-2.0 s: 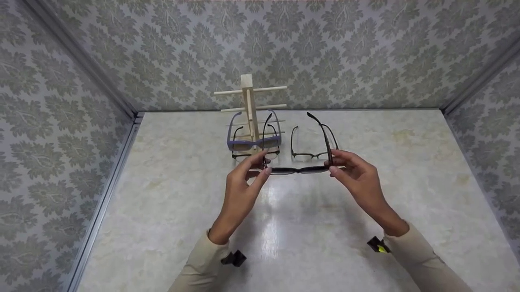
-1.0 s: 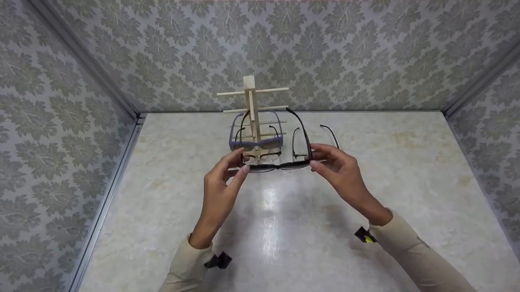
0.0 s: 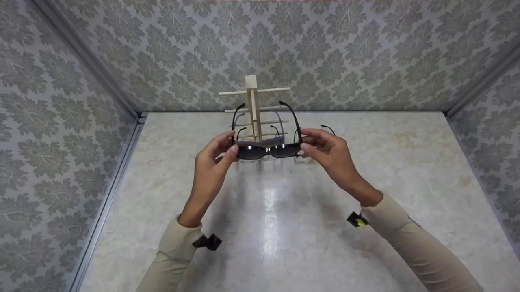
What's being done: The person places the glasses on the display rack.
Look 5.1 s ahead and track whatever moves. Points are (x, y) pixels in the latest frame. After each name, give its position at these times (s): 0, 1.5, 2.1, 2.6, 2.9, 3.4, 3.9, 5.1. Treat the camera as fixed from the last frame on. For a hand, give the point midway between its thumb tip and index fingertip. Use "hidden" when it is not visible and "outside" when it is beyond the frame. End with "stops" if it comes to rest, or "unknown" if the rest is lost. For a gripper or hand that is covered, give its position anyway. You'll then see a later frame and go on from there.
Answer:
black sunglasses: (268, 149) (257, 130) stops
left hand: (232, 138) (223, 117) (223, 117) (223, 117) (221, 116) (214, 132) (224, 152) (264, 169)
right hand: (296, 138) (283, 119) (281, 118) (281, 118) (282, 118) (297, 124) (305, 138) (331, 157)

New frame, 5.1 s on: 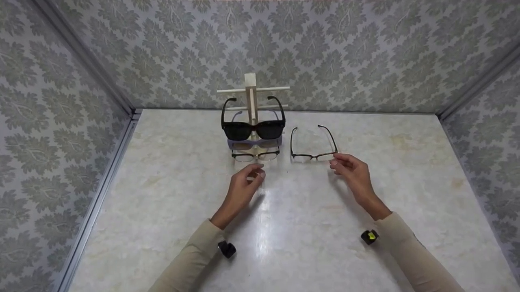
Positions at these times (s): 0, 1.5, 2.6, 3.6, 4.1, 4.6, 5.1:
thin black half-rim eyeglasses: (314, 157) (315, 157) (315, 155) (318, 166) (319, 168) (320, 168) (320, 164)
left hand: (260, 168) (289, 158) (293, 152) (293, 159) (293, 158) (293, 155) (292, 151)
right hand: (327, 157) (332, 153) (330, 149) (334, 156) (335, 160) (337, 158) (340, 154)

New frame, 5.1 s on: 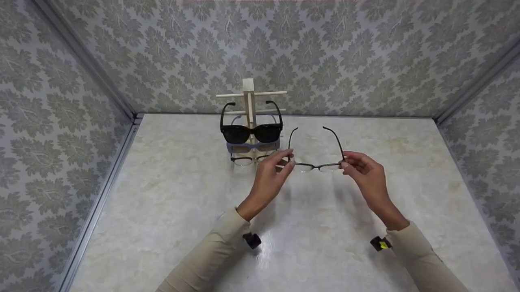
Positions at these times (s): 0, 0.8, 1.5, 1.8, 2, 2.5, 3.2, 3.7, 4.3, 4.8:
thin black half-rim eyeglasses: (316, 166) (318, 157) (314, 145) (310, 139) (306, 135) (294, 129) (272, 125) (258, 124) (251, 114) (251, 115)
left hand: (290, 154) (289, 146) (284, 133) (278, 127) (274, 123) (261, 117) (237, 114) (223, 112) (217, 102) (219, 103)
right hand: (336, 157) (341, 147) (339, 134) (336, 127) (333, 123) (322, 116) (300, 111) (286, 109) (277, 102) (277, 103)

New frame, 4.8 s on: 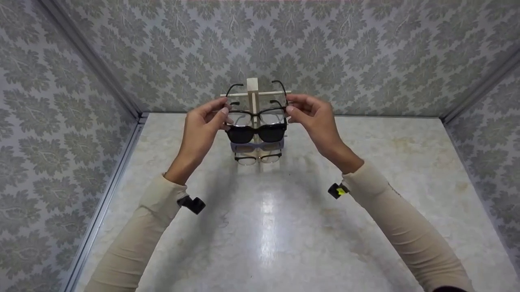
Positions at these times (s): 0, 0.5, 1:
left hand: (224, 102) (222, 102) (208, 110)
right hand: (282, 102) (282, 105) (298, 116)

